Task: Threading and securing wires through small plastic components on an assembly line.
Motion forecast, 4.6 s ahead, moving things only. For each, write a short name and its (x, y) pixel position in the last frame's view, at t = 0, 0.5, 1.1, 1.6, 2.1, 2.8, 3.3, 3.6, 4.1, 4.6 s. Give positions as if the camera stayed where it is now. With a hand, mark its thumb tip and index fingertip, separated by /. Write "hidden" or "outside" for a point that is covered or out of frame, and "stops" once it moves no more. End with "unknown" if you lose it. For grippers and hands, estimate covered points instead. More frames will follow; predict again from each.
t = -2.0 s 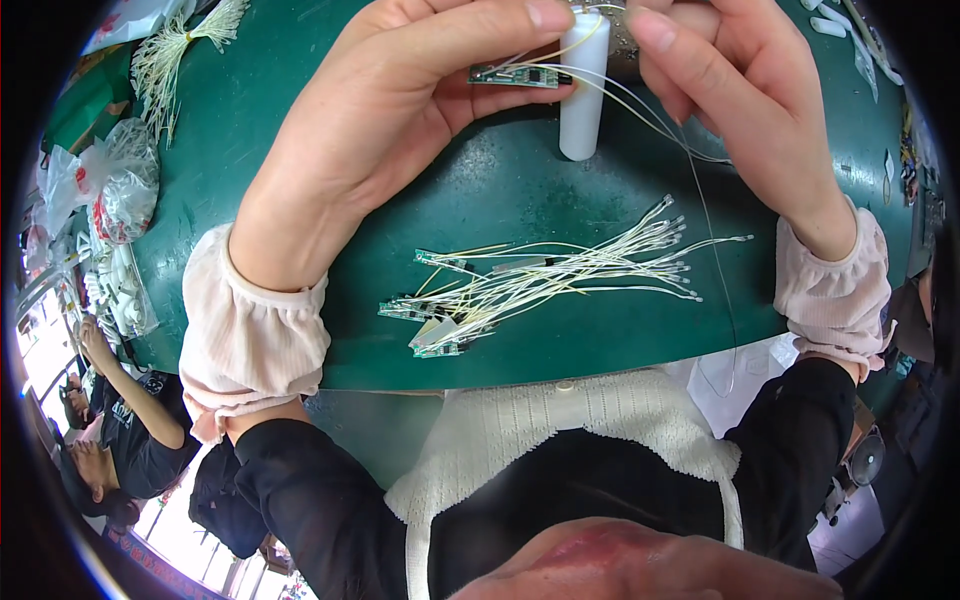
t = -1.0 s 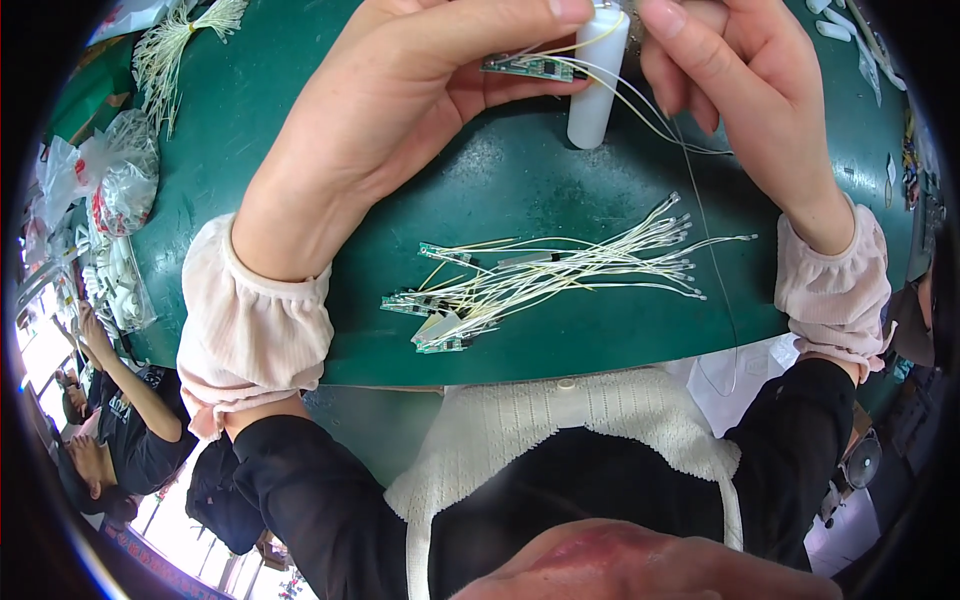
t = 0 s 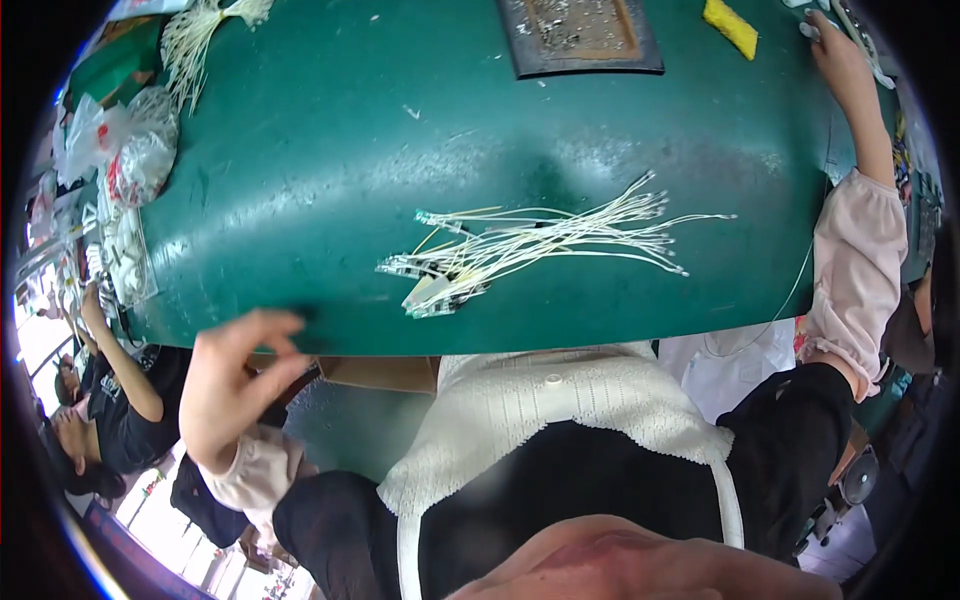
white plastic tube: (809, 30) (741, 9) (610, 128) (607, 82) (614, 107) (615, 100) (587, 77) (603, 57) (603, 45) (595, 42)
green circuit board with wires: (441, 222) hidden hidden (550, 85) hidden hidden (521, 52) (533, 25) (528, 6) (520, 7)
thin solder wire: (810, 252) (790, 250) (705, 244) (718, 210) (710, 200) (727, 199) (719, 164) (717, 179) (710, 179) (704, 180)
left hand: (299, 369)/(291, 333) (457, 197)/(462, 183) (551, 113)/(557, 92) (562, 78)/(557, 62) (526, 85)/(537, 59) (574, 54)/(556, 60) (533, 12)/(536, 18) outside outside outside
right hand: (806, 33)/(810, 23) (780, 28)/(779, 9) (621, 154)/(622, 90) (613, 122)/(630, 61) (607, 125)/(623, 67) (604, 119)/(640, 49) (627, 38)/(642, 35) (634, 20)/(646, 15) outside/(647, 3) (628, 5)/(642, 5)

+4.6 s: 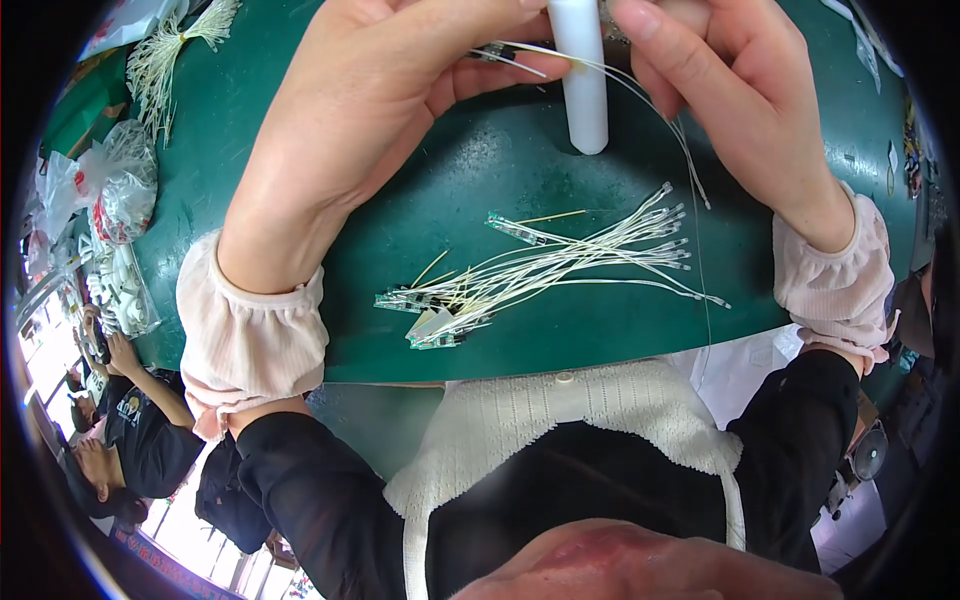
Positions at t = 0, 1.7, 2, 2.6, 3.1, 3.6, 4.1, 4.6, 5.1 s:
white plastic tube: (582, 72) (591, 97) (591, 96) (602, 122) (584, 109) (560, 77) (559, 74) (563, 78) (496, 190)
green circuit board with wires: (489, 51) hidden (513, 70) (524, 114) (512, 103) (492, 68) (490, 62) (496, 66) (399, 226)
thin solder wire: (696, 217) (699, 242) (701, 243) (693, 250) (682, 243) (684, 214) (684, 217) (683, 221) (718, 189)
left hand: outside/(468, 1) (466, 169)/(543, 95) (471, 142)/(540, 83) (540, 70)/(542, 60) (521, 22)/(525, 31) outside/(501, 5) outside outside/(500, 4) (354, 138)/(344, 158)
right hand: (621, 16)/(637, 12) (604, 76)/(593, 21) (604, 72)/(589, 20) (624, 118)/(589, 53) (601, 96)/(566, 40) (614, 24)/(621, 18) (609, 23)/(620, 10) (613, 10)/(623, 1) (655, 49)/(668, 56)

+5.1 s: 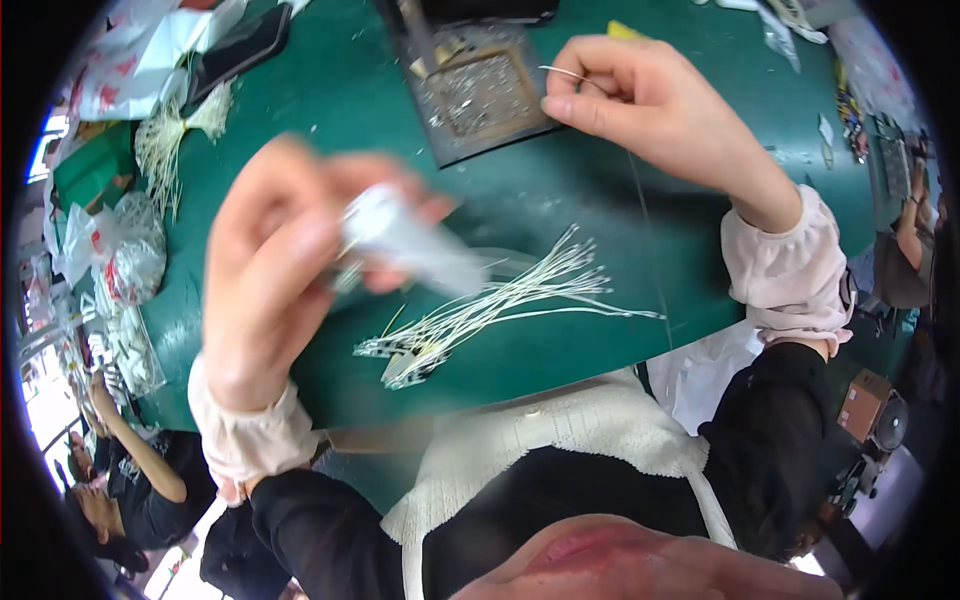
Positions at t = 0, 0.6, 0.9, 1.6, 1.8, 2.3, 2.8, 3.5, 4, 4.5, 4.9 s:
white plastic tube: (417, 243) (296, 441) hidden hidden hidden hidden hidden hidden hidden hidden hidden
white plastic tube: hidden hidden hidden (554, 187) (528, 214) (506, 204) (502, 200) (483, 167) (478, 154) (469, 159) (485, 157)
green circuit board with wires: (464, 287) (464, 287) (464, 287) (435, 251) (425, 239) (395, 202) hidden hidden hidden hidden hidden
thin solder wire: (645, 210) (755, 230) (761, 210) (634, 259) (609, 285) (572, 258) (585, 259) (589, 251) (561, 244) (558, 232) (572, 235)
left hand: (310, 214)/(311, 231) (281, 465)/(272, 453) (359, 384)/(351, 359) (466, 271)/(468, 268) (465, 251)/(476, 237) (464, 215)/(476, 183) (472, 176)/(470, 178) (428, 111)/(429, 118) (412, 89)/(415, 99) (410, 92)/(419, 98) (423, 96)/(425, 105)
right hand: (559, 101)/(576, 103) (738, 12)/(742, 8) outside (589, 165)/(570, 137) (543, 204)/(531, 169) (520, 207)/(500, 150) (519, 198)/(488, 134) (509, 125)/(516, 112) (536, 145)/(540, 125) (535, 135)/(539, 116) (469, 118)/(472, 77)

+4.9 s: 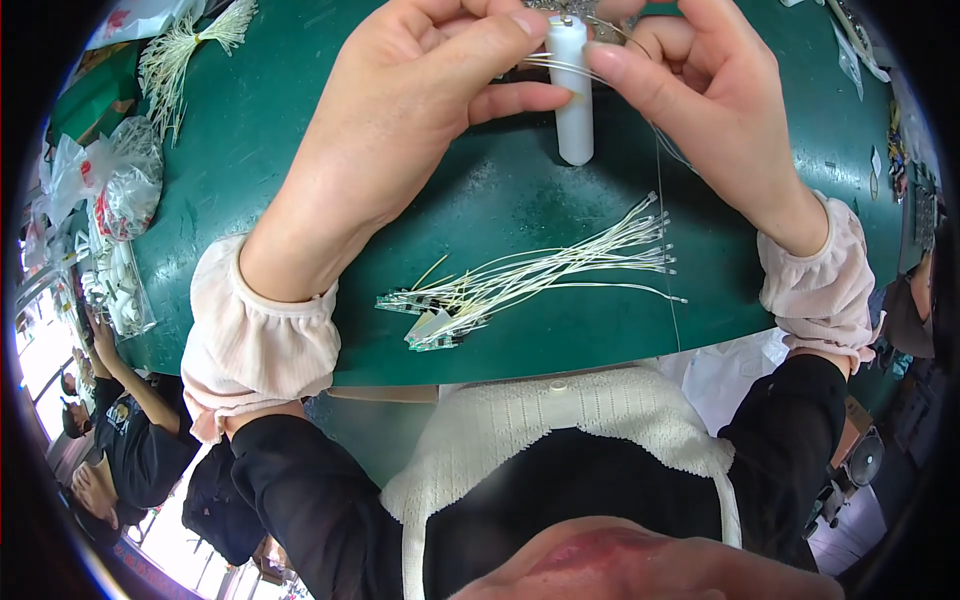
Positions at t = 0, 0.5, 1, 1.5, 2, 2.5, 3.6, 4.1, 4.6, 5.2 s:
white plastic tube: (571, 90) (580, 105) (573, 105) (580, 111) (580, 113) (586, 96) (562, 87) (562, 112) (273, 427) hidden
green circuit board with wires: hidden (514, 87) (501, 90) (505, 118) (504, 125) (510, 85) (487, 59) (483, 100) hidden hidden
thin solder wire: (660, 195) (663, 207) (660, 205) (667, 215) (667, 222) (678, 216) (657, 207) (669, 220) (767, 245) (803, 162)
left hand: (507, 9)/(506, 21) (511, 52)/(501, 43) (473, 63)/(473, 41) (525, 89)/(522, 72) (528, 72)/(529, 71) (528, 35)/(534, 33) (492, 1)/(496, 7) (479, 29)/(483, 48) (223, 466)/(212, 441) (341, 289)/(331, 257)
right hand: (563, 42)/outside (543, 59)/(544, 10) (578, 83)/(569, 39) (598, 104)/(560, 50) (594, 108)/(555, 58) (615, 18)/outside (594, 24)/(603, 2) (606, 4)/(625, 25) (795, 15)/outside outside

